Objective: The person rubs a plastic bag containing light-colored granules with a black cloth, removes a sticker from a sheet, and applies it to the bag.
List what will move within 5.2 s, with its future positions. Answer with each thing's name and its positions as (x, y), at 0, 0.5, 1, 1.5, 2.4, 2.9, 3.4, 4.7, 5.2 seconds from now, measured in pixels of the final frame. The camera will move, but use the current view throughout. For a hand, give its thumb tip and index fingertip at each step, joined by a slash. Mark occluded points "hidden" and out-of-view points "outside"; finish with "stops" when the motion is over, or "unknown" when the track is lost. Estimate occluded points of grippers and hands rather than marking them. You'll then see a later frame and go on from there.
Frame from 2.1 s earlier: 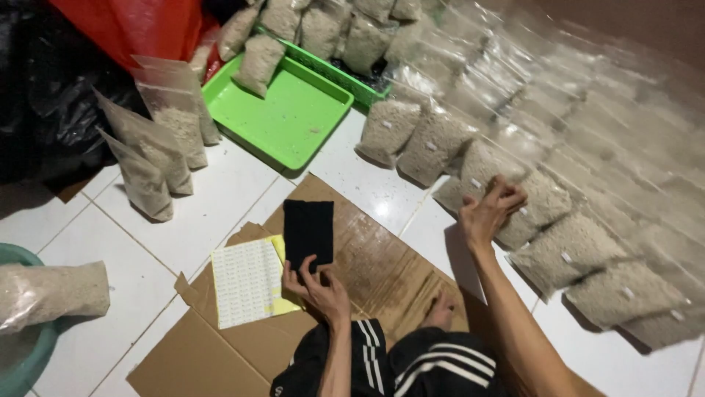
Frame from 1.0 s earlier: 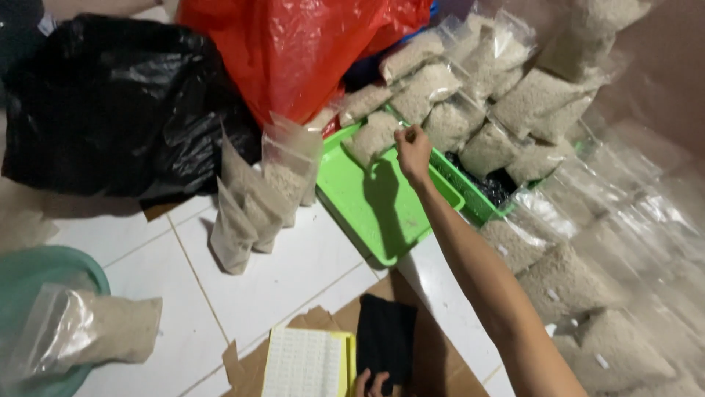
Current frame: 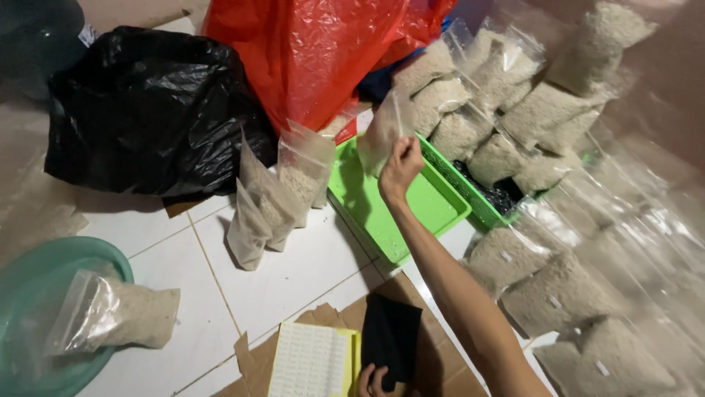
clear plastic bag of light granules: (384, 135) (464, 360) outside outside outside outside outside outside outside
black cloth: (391, 337) (391, 337) (391, 337) (391, 337) (391, 337) (394, 326) (470, 384) outside outside
left hand: (399, 373)/(389, 365) outside/(394, 380) outside outside/(438, 391) outside/(424, 385) (395, 374)/(395, 364) outside outside/(407, 391) outside/(401, 385)
right hand: (407, 139)/(398, 146) (503, 324)/(509, 348) (515, 377)/(507, 381) outside outside outside/(474, 374) outside/(479, 385) outside outside

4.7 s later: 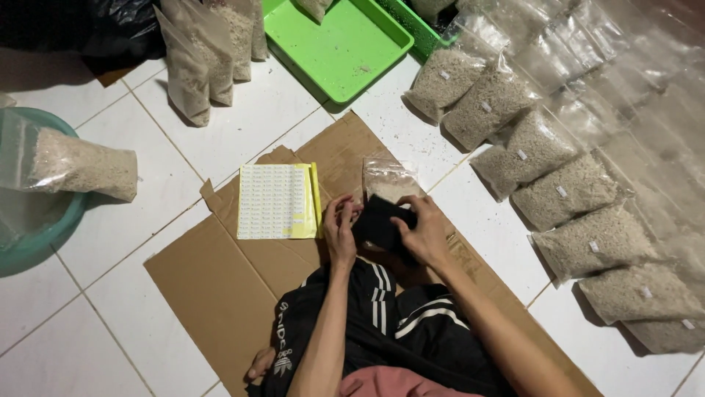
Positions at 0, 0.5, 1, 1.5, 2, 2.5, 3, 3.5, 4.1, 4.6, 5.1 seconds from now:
clear plastic bag of light granules: (389, 187) (389, 187) (389, 187) (389, 187) (389, 187) (389, 187) (389, 187) (389, 187) (427, 206) (435, 206) (498, 189)
black cloth: (381, 224) (384, 208) (378, 178) (377, 210) (377, 178) (414, 183) (372, 193) (402, 159) (461, 197) (460, 193) (439, 200)
left hand: (348, 201)/(352, 196) (348, 202)/(348, 194) (345, 202)/(345, 195) (346, 204)/(346, 199) (343, 205)/(344, 200) (349, 207)/(352, 202) (344, 204)/(343, 202) (359, 206)/(357, 202) (429, 236)/(412, 199) (401, 217)/(382, 178) (441, 189)/(427, 149)
right hand: (391, 219)/(398, 204) (379, 249)/(363, 222) (386, 192)/(367, 183) (380, 240)/(363, 217) (387, 191)/(370, 177) (419, 206)/(413, 179) (376, 210)/(364, 191) (412, 175)/(404, 153) (505, 204)/(485, 178) (504, 199)/(484, 169) (446, 191)/(441, 154)

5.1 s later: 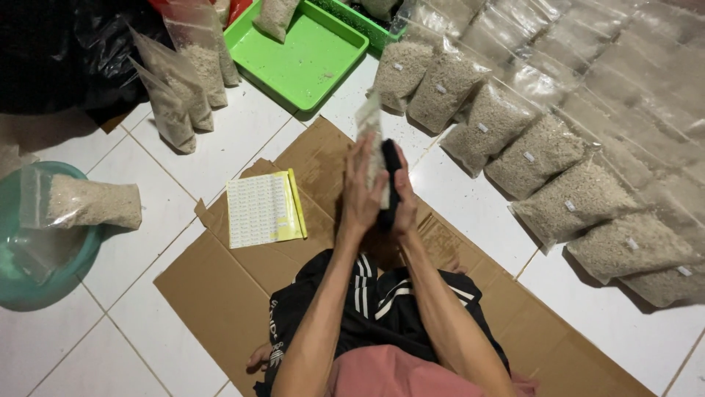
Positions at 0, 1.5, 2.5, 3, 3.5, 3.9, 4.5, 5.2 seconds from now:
clear plastic bag of light granules: (373, 154) (408, 131) (383, 169) (374, 202) (373, 175) (342, 185) (268, 186) (253, 198)
black cloth: (389, 182) (412, 188) (393, 178) (393, 183) (400, 217) (382, 199) (362, 201) (423, 161)
left hand: (389, 172)/(374, 137) (417, 158)/(407, 123) (389, 170)/(383, 143) (365, 213)/(357, 182) (351, 186)/(338, 171) (360, 202)/(329, 191) (286, 201)/(266, 204) (277, 218)/(258, 218)
right hand: (391, 172)/(387, 140) (429, 166)/(407, 155) (397, 172)/(400, 146) (394, 165)/(378, 156) (380, 187)/(374, 169) (353, 215)/(359, 173) (371, 216)/(362, 192) (420, 188)/(426, 156)

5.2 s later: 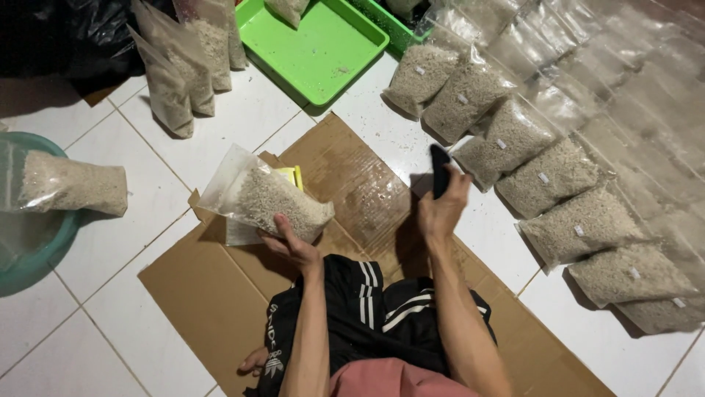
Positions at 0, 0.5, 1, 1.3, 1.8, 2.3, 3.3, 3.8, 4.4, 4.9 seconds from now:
clear plastic bag of light granules: (268, 198) (265, 204) (269, 202) (275, 198) (334, 185) (360, 158) (415, 164) (429, 177) (423, 184) (388, 217)
black cloth: (439, 171) (390, 173) (356, 225) (493, 173) (381, 185) (373, 201) (408, 209) (407, 195) (403, 186) (402, 176)
left hand: (283, 218)/(261, 215) (284, 226)/(264, 226) (286, 224)/(263, 224) (291, 221)/(269, 220) (330, 208)/(309, 203) (356, 212)/(334, 197) (431, 224)/(423, 184) (414, 207)/(416, 169) (405, 194)/(410, 161) (406, 174)/(418, 147)
right hand: (433, 198)/(444, 167) (392, 192)/(396, 165) (362, 226)/(357, 202) (472, 195)/(497, 171) (385, 207)/(381, 169) (391, 188)/(383, 183) (461, 176)/(412, 169) (468, 187)/(424, 163) (466, 191)/(415, 167) (442, 196)/(409, 181)

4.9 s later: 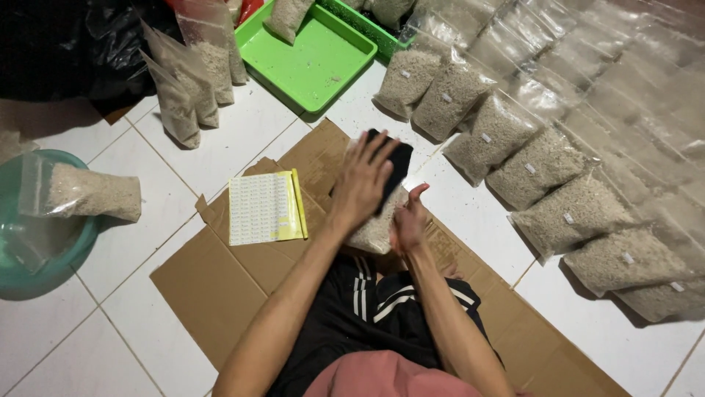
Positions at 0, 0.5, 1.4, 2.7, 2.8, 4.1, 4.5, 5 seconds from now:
clear plastic bag of light granules: (380, 210) (389, 162) (389, 175) (422, 157) (398, 186) (403, 176) (374, 176) (415, 171)
black cloth: (388, 168) (392, 188) (353, 173) (418, 199) (389, 171) (337, 211) (338, 209) (314, 213)
left hand: (391, 165)/(401, 139) (411, 208)/(424, 181) (375, 193)/(359, 170) (433, 226)/(429, 181) (400, 192)/(399, 151) (355, 221)/(320, 196) (351, 221)/(320, 203) (321, 216)/(289, 214)
right hand: (430, 187)/(399, 175) (437, 178)/(393, 171) (384, 183)/(417, 162) (414, 190)/(404, 177) (415, 186)/(404, 173) (412, 189)/(414, 162) (395, 189)/(407, 165) (435, 176)/(441, 187)

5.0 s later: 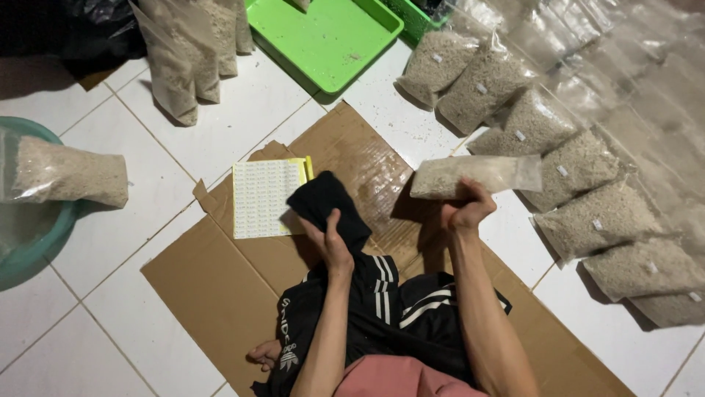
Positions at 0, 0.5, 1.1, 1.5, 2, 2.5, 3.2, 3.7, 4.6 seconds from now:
clear plastic bag of light granules: (471, 178) (484, 176) (525, 190) (491, 177) (410, 176) (385, 187) (383, 176) stops
black cloth: (328, 207) (329, 201) (444, 182) (321, 205) (316, 199) (313, 197) (385, 196) (373, 167) (380, 179)
left hand: (337, 212)/(300, 207) (340, 209)/(315, 201) (440, 189)/(432, 160) (324, 209)/(291, 211) (317, 204)/(287, 209) (316, 210)/(282, 211) (349, 192)/(341, 177) (358, 205)/(355, 190) (361, 201)/(356, 189)
right hand: (466, 177)/(471, 188) (471, 176)/(501, 173) (500, 181)/(509, 178) (452, 172)/(522, 163) (378, 197)/(439, 145) (384, 195)/(413, 157) (398, 193)/(412, 159) (364, 188)/(362, 165) (374, 204)/(367, 178)

